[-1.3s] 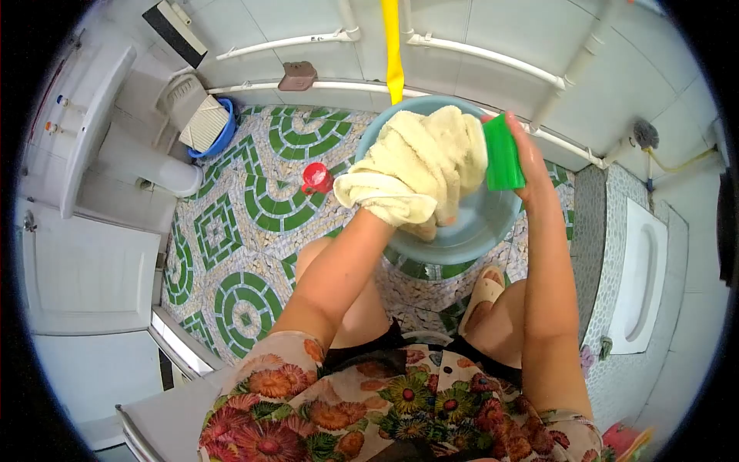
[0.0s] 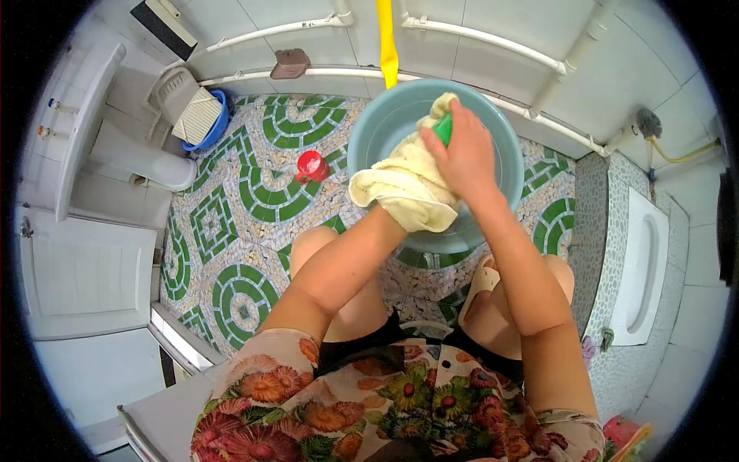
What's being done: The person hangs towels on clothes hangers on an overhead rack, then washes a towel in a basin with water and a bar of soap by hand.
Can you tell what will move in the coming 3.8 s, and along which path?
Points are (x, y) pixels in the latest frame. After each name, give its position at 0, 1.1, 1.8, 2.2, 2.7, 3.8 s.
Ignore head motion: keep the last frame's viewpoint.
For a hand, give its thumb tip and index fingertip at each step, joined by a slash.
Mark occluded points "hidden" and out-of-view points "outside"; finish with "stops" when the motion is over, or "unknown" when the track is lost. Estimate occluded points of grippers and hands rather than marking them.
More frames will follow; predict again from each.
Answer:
pale yellow towel: (410, 179) (420, 162) (418, 158) (395, 143) (392, 146) (401, 134)
green soap bar: (445, 129) (470, 125) (458, 127) (486, 156) (445, 193) (486, 156)
left hand: (469, 172)/(472, 140) (416, 120)/(441, 115) (429, 130)/(450, 121) (379, 99)/(400, 86) (417, 107)/(424, 108) (426, 110)/(437, 97)
right hand: (425, 133)/(457, 102) (449, 126)/(469, 101) (445, 128)/(465, 105) (462, 143)/(462, 128) (421, 199)/(403, 158) (467, 140)/(470, 122)

